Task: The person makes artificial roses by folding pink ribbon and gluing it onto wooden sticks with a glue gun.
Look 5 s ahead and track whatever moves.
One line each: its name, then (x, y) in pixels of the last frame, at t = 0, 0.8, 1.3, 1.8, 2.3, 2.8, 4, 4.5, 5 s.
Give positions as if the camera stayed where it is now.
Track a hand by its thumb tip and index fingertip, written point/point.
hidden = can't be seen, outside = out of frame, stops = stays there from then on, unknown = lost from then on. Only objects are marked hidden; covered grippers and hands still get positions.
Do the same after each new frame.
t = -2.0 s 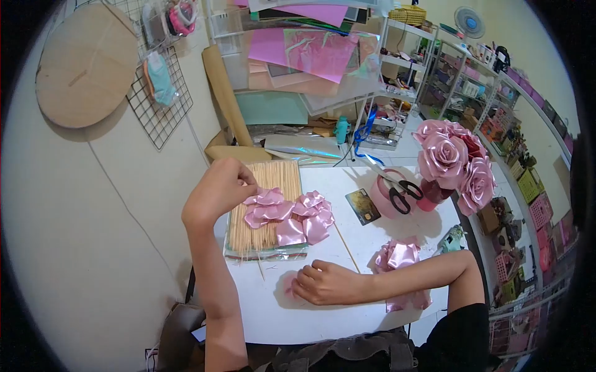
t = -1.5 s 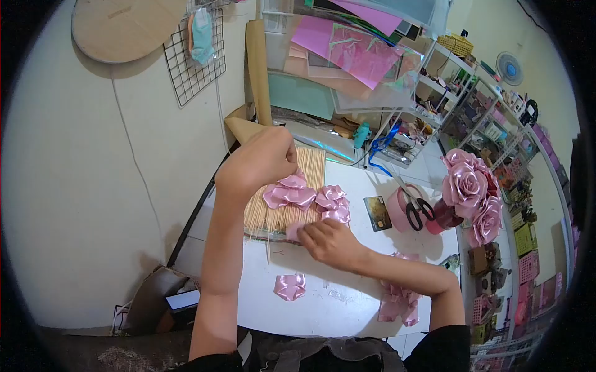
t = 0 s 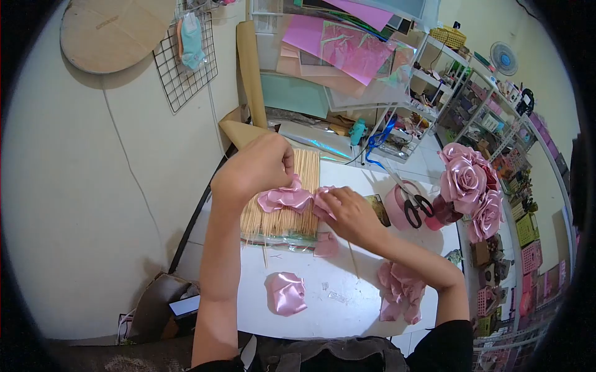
left hand: (285, 176)/(280, 172) (308, 229)/(316, 217) (277, 217)/(284, 207) (282, 203)/(285, 188) (279, 204)/(287, 192) (288, 212)/(288, 192) (280, 210)/(280, 193) (283, 207)/(282, 195) (286, 210)/(286, 197)
right hand: (319, 218)/(322, 200) (338, 262)/(330, 252) (334, 285)/(323, 270) (341, 261)/(334, 248) (318, 247)/(321, 218) (329, 280)/(327, 251) (330, 267)/(337, 231) (330, 268)/(325, 246) (342, 270)/(342, 249)

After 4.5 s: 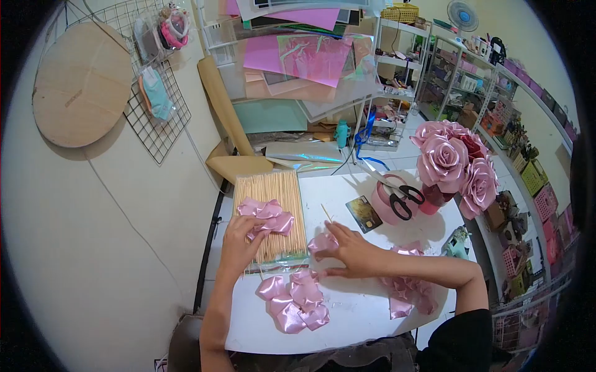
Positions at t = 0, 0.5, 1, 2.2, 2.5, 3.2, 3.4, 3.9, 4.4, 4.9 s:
bunch of pink satin petals: (294, 300) (294, 300) (294, 300) (294, 300) (294, 300) (294, 300) (294, 300) (294, 300) (302, 290) (307, 292)
left hand: (267, 234)/(263, 223) (269, 236)/(266, 224) (287, 276)/(288, 263) (253, 237)/(250, 222) (258, 245)/(256, 228) (242, 215)/(241, 201) (255, 222)/(254, 211) (293, 334)/(263, 270) (306, 325)/(261, 281) (324, 329)/(290, 275)
right hand: (324, 281)/(317, 261) (338, 280)/(334, 259) (318, 240)/(307, 230) (312, 259)/(290, 239) (318, 248)/(291, 228) (331, 257)/(305, 231) (370, 262)/(346, 233) (356, 303)/(340, 256) (303, 268)/(287, 238) (330, 313)/(297, 279)

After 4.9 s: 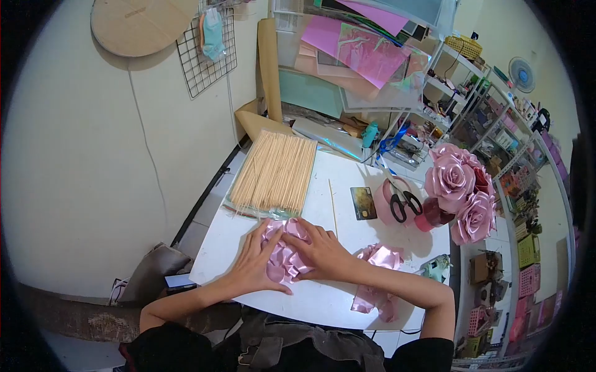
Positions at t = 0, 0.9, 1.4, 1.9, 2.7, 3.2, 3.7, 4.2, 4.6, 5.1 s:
bunch of pink satin petals: (287, 250) (291, 255) (337, 179) (340, 196) (339, 197) (339, 197) (339, 197) (336, 189) (337, 186) (339, 193)
pile of pink satin petals: (377, 279) (377, 279) (377, 279) (377, 279) (377, 279) (377, 279) (390, 274) (372, 274) (357, 270) (352, 271)
small pink satin petal: hidden hidden (286, 246) (286, 246) (286, 246) (306, 244) hidden hidden hidden hidden
left hand: (288, 293)/(278, 228) (287, 266)/(293, 231) (335, 194)/(342, 168) (322, 215)/(343, 174) (301, 214)/(317, 200) (302, 243)/(303, 233) (351, 198)/(355, 183) (362, 219)/(368, 213) (361, 219)/(369, 210) (340, 240)/(351, 225)
right hand: (299, 280)/(283, 234) (306, 258)/(292, 234) (346, 192)/(344, 169) (357, 214)/(350, 184) (418, 297)/(422, 267) (447, 346)/(460, 322) (391, 304)/(403, 279) (360, 290)/(378, 258) (338, 290)/(351, 257) (370, 300)/(378, 277)

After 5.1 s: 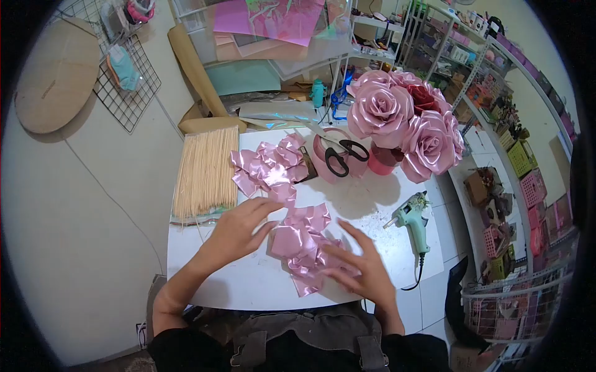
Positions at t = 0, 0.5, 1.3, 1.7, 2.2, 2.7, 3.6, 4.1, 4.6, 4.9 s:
folded pink satin petal: (287, 241) (287, 241) (287, 241) (287, 241) (287, 241) (287, 241) (297, 247) (292, 257) (280, 248) (273, 238)
folded pink satin petal: hidden (348, 278) (348, 278) (350, 277) (348, 275) (364, 230) (337, 229) hidden hidden hidden
left hand: (269, 221)/(275, 202) (188, 239)/(181, 243) (207, 243)/(197, 246) (194, 244)/(186, 248) (277, 253)/(273, 238) (271, 241)/(266, 221) (290, 256)/(286, 236) (281, 256)/(278, 254) (272, 254)/(268, 260) (264, 247)/(265, 246)
right hand: (328, 274)/(326, 249) (412, 245)/(413, 232) (381, 266)/(371, 255) (365, 279)/(353, 267) (359, 291)/(361, 281) (370, 246)/(374, 237) (343, 247)/(345, 235) (324, 250)/(328, 240) (336, 249)/(340, 240) (339, 253)/(342, 247)

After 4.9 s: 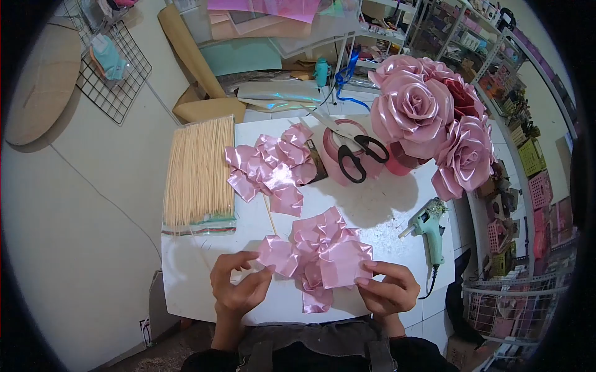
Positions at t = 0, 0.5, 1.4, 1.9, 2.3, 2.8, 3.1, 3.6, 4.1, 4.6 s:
mint green glue gun: (428, 224) (428, 224) (428, 224) (428, 224) (428, 224) (428, 224) (428, 224) (428, 224) (432, 224) (438, 240)
wooden stick: hidden hidden hidden (179, 268) (189, 244) (295, 339) (395, 279) (387, 259) stops
square pink satin petal: (346, 263) (345, 270) (188, 264) (140, 250) (134, 247) (153, 248) (276, 262) (324, 283) (325, 270) (333, 250)
folded pink satin petal: (277, 255) (263, 253) (258, 259) stops
left hand: (268, 268)/(269, 272) (270, 286)/(264, 263) (217, 298)/(182, 247) (146, 263)/(125, 236) (141, 257)/(120, 236) (165, 261)/(132, 234) (275, 285)/(249, 238) (315, 283)/(326, 284) (302, 271)/(320, 262) (318, 257)/(332, 233)
right hand: (354, 280)/(359, 279) (351, 284)/(360, 279) (281, 309)/(275, 282) (231, 299)/(226, 281) (194, 256)/(204, 247) (311, 330)/(316, 331) (392, 295)/(392, 294) (433, 247)/(449, 236) (431, 244)/(451, 233) (437, 262)/(450, 246)

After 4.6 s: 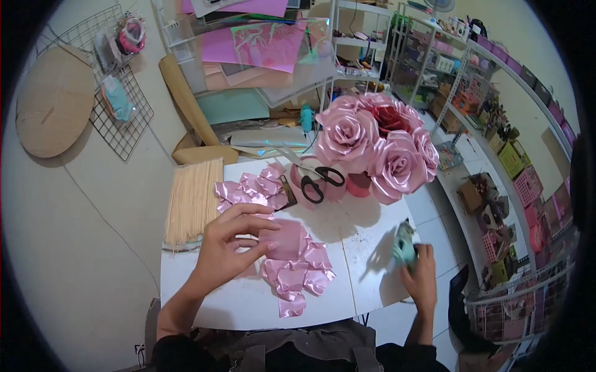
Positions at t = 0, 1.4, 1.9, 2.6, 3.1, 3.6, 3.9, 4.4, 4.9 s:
mint green glue gun: (403, 247) (315, 285) (313, 285) (312, 286) (314, 286) (326, 278) (331, 275) (364, 253) (383, 250)
square pink satin petal: (281, 239) (277, 238) (276, 239) (271, 238) (267, 235) (267, 241) (266, 245) (271, 243) (276, 200)
left hand: (271, 245)/(278, 225) (271, 234)/(277, 223) (270, 236)/(277, 225) (262, 233)/(269, 220) (256, 232)/(263, 218) (256, 236)/(264, 222) (256, 239)/(263, 226) (256, 238)/(266, 224) (262, 201)/(269, 180)
right hand: (404, 266)/(414, 250) (293, 309)/(303, 284) (291, 310)/(302, 287) (292, 310)/(307, 293) (295, 308)/(309, 294) (304, 299)/(318, 288) (308, 296)/(323, 284) (346, 272)/(362, 256) (391, 269)/(397, 244)

